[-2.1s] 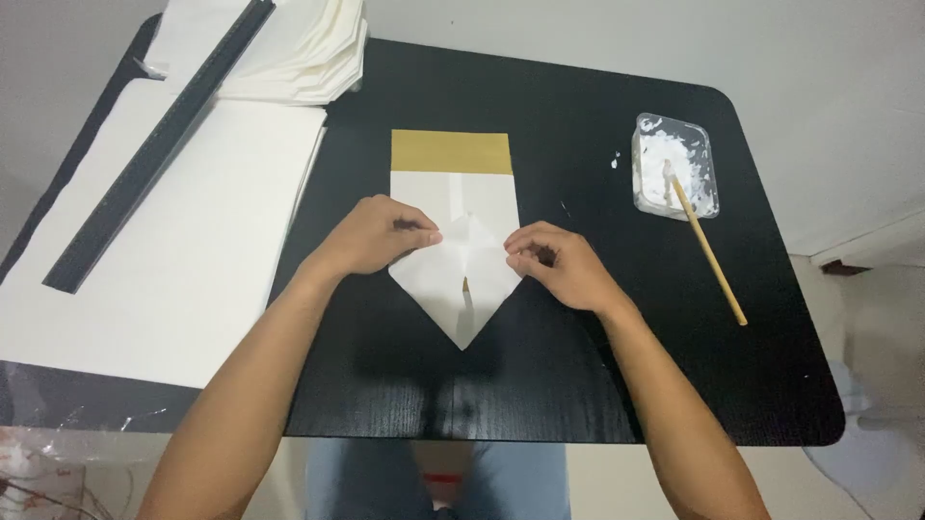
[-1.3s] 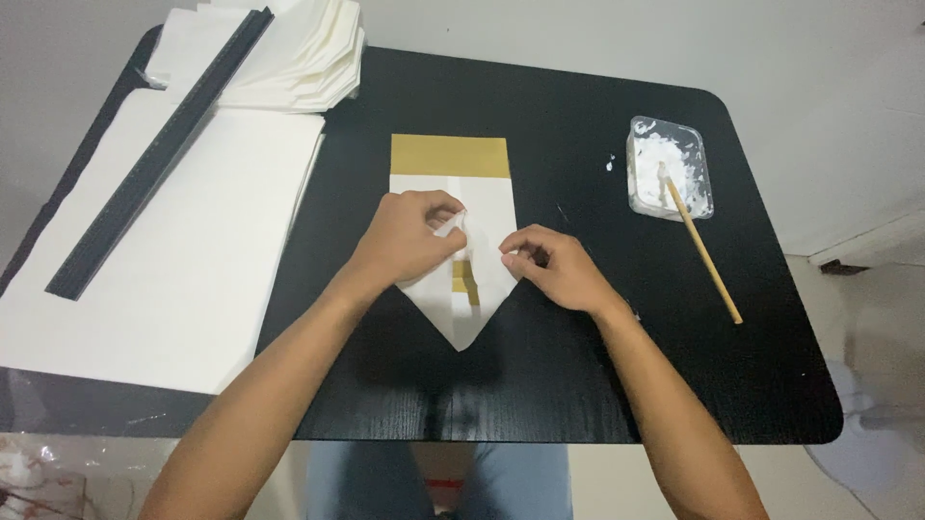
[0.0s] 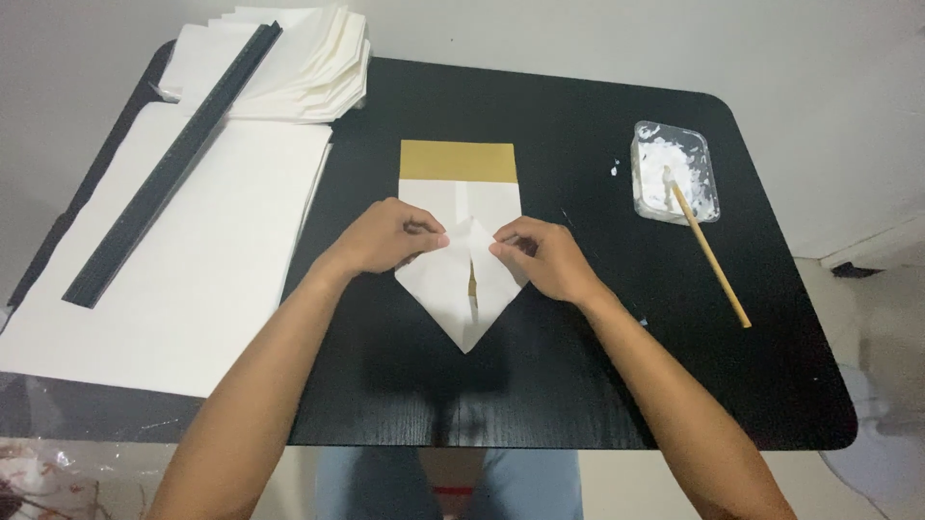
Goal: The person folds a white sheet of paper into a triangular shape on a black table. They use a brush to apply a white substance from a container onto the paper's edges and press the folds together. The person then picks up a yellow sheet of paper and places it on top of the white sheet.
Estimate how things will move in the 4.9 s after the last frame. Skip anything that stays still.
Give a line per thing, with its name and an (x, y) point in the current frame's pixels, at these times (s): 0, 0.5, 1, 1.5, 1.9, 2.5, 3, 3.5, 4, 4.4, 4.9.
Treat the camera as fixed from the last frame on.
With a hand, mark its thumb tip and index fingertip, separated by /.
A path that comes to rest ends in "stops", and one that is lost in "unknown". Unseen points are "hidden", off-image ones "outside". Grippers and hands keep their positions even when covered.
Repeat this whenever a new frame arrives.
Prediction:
left hand: (440, 240)/(445, 239) (457, 225)/(464, 226) (465, 218)/(473, 223) (465, 216)/(472, 214) (473, 210)/(479, 209) (466, 205)/(471, 204) (430, 236)/(433, 228) (441, 229)/(442, 224) (429, 238)/(434, 229) (442, 235)/(440, 218) (435, 221)/(444, 217)
right hand: (501, 249)/(492, 242) (486, 231)/(479, 225) (476, 212)/(472, 209) (477, 221)/(480, 206) (475, 227)/(486, 212) (481, 245)/(485, 224) (510, 252)/(501, 242) (503, 238)/(496, 230) (505, 237)/(499, 228) (505, 237)/(500, 221) (485, 262)/(499, 235)

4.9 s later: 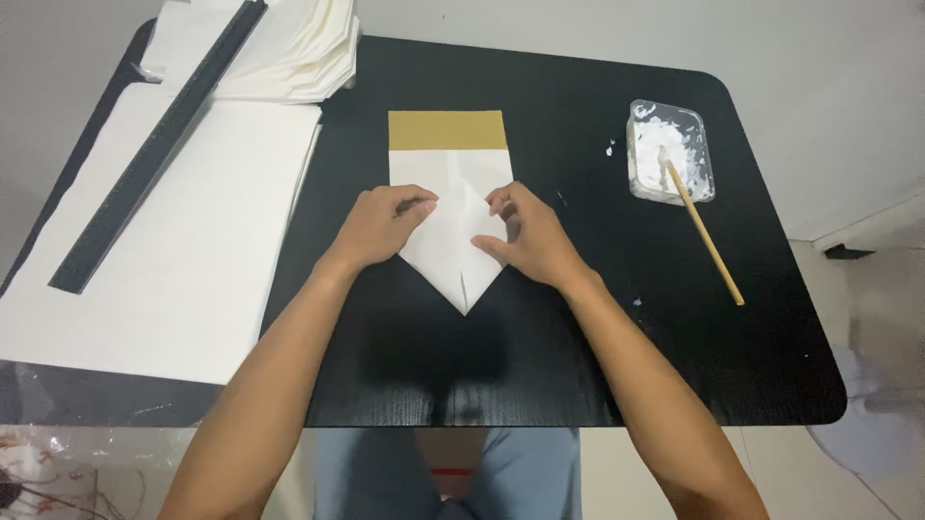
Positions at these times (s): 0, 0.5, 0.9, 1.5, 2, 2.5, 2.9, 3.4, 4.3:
left hand: (428, 202)/(438, 199) (431, 207)/(439, 202) (424, 214)/(431, 206) (424, 218)/(429, 209) (438, 222)/(433, 216) (433, 220)/(435, 212) (416, 233)/(416, 226) (415, 242)/(415, 232) (413, 242)/(410, 228)
right hand: (479, 243)/(493, 215) (470, 249)/(489, 220) (493, 220)/(496, 206) (497, 215)/(490, 207) (494, 221)/(493, 211) (468, 251)/(479, 218) (490, 234)/(488, 222) (492, 270)/(486, 262) (461, 316)/(466, 314)

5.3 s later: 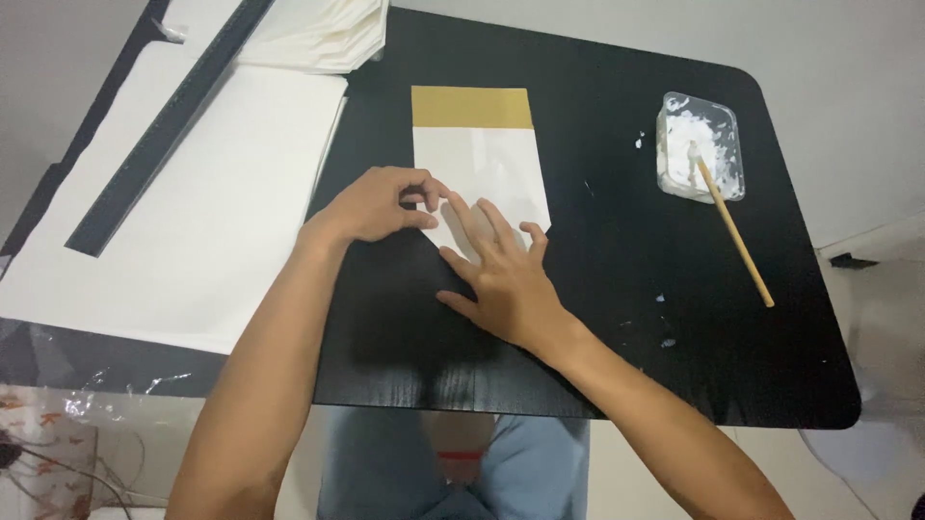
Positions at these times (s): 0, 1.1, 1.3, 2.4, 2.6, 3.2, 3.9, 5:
left hand: (439, 223)/(442, 210) (442, 217)/(441, 208) (468, 209)/(449, 189) (495, 202)/(472, 183) (496, 199)/(472, 182) (508, 211)/(476, 174) (493, 210)/(481, 173) (460, 199)/(466, 173)
right hand: (443, 297)/(444, 252) (563, 270)/(542, 254) (558, 270)/(538, 255) (485, 294)/(503, 261) (485, 288)/(507, 249) (497, 275)/(497, 263) (568, 252)/(545, 239) (529, 295)/(498, 294)

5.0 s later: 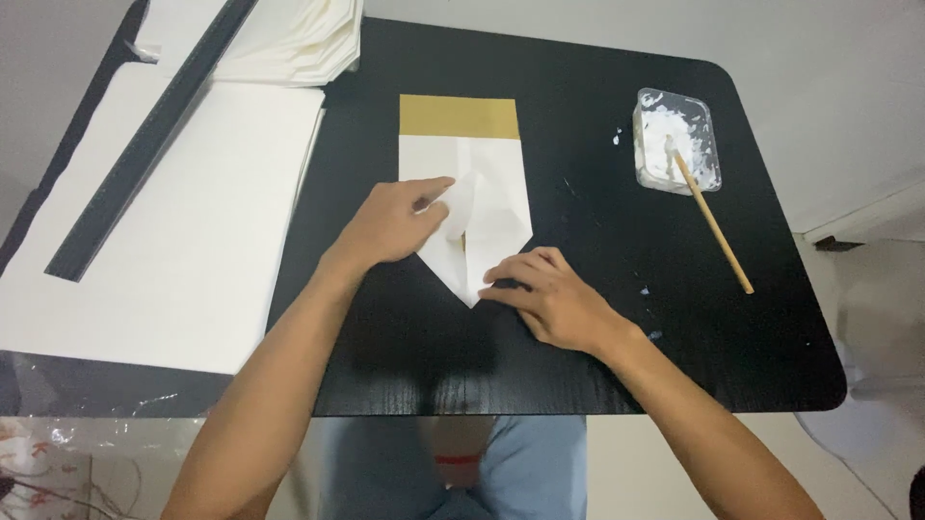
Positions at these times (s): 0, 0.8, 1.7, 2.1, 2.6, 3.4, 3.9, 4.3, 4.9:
left hand: (440, 205)/(445, 179) (451, 238)/(442, 191) (454, 228)/(454, 206) (447, 224)/(458, 207) (444, 210)/(454, 206) (459, 218)/(462, 196) (451, 212)/(465, 202) (454, 220)/(461, 213) (457, 207)/(462, 196)
right hand: (514, 297)/(483, 296) (500, 274)/(495, 270) (475, 232)/(487, 185) (489, 223)/(484, 205) (510, 208)/(500, 204) (476, 229)/(487, 176) (498, 209)/(490, 198) (497, 217)/(489, 211) (496, 207)/(500, 181)

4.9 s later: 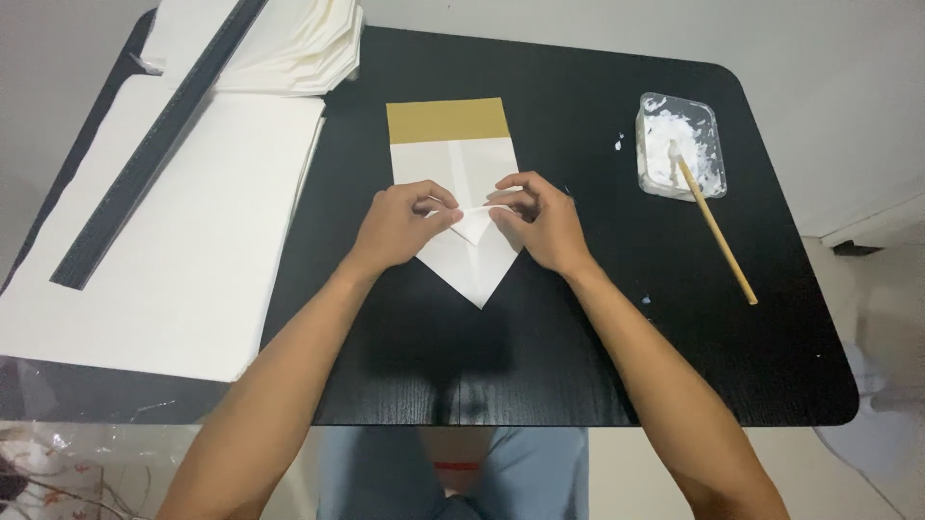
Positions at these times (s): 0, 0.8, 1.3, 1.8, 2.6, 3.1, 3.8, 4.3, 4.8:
wooden-handled glue brush: (714, 221) (714, 221) (714, 221) (714, 221) (714, 221) (714, 221) (714, 221) (757, 185) (820, 152)
left hand: (453, 214)/(458, 203) (449, 207)/(459, 196) (460, 219)/(467, 207) (460, 221)/(464, 210) (461, 227)/(462, 214) (461, 224)/(469, 215) (446, 221)/(457, 227) (450, 221)/(460, 206) (451, 221)/(461, 205)
right hand: (494, 214)/(498, 187) (497, 208)/(494, 185) (495, 217)/(491, 196) (515, 210)/(498, 192) (476, 248)/(478, 196) (487, 237)/(485, 198) (771, 197)/(750, 151) (740, 193)/(730, 182) (805, 145)/(796, 148)

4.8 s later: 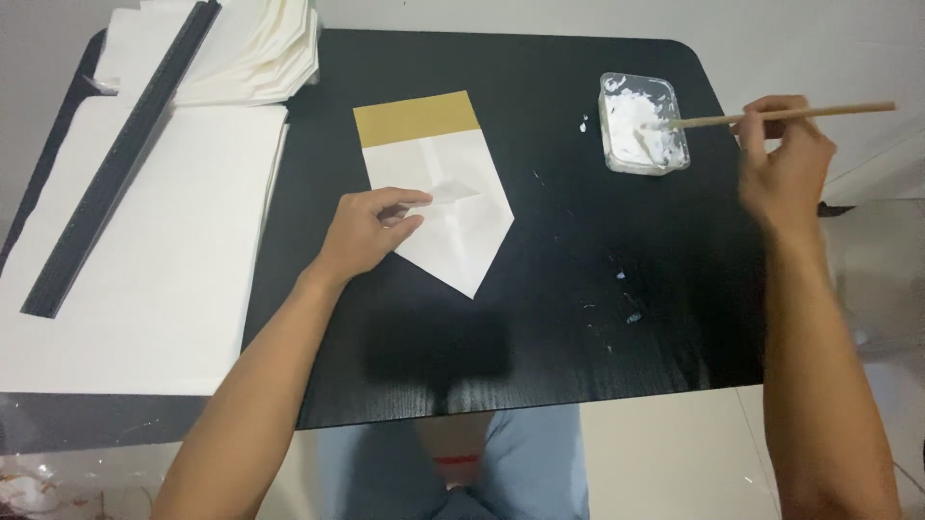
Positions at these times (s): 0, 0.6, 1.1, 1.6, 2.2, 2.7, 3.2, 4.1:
wooden-handled glue brush: (767, 116) (791, 128) (668, 222) (561, 284) (560, 277) (545, 281) (564, 272) (664, 237)
right hand: (753, 110)/(746, 115) (803, 135)/(797, 131) (671, 222)/(681, 224) (545, 277)/(544, 270) (548, 269)/(545, 263) (533, 271)/(531, 264) (555, 263)/(549, 258) (655, 228)/(656, 224)

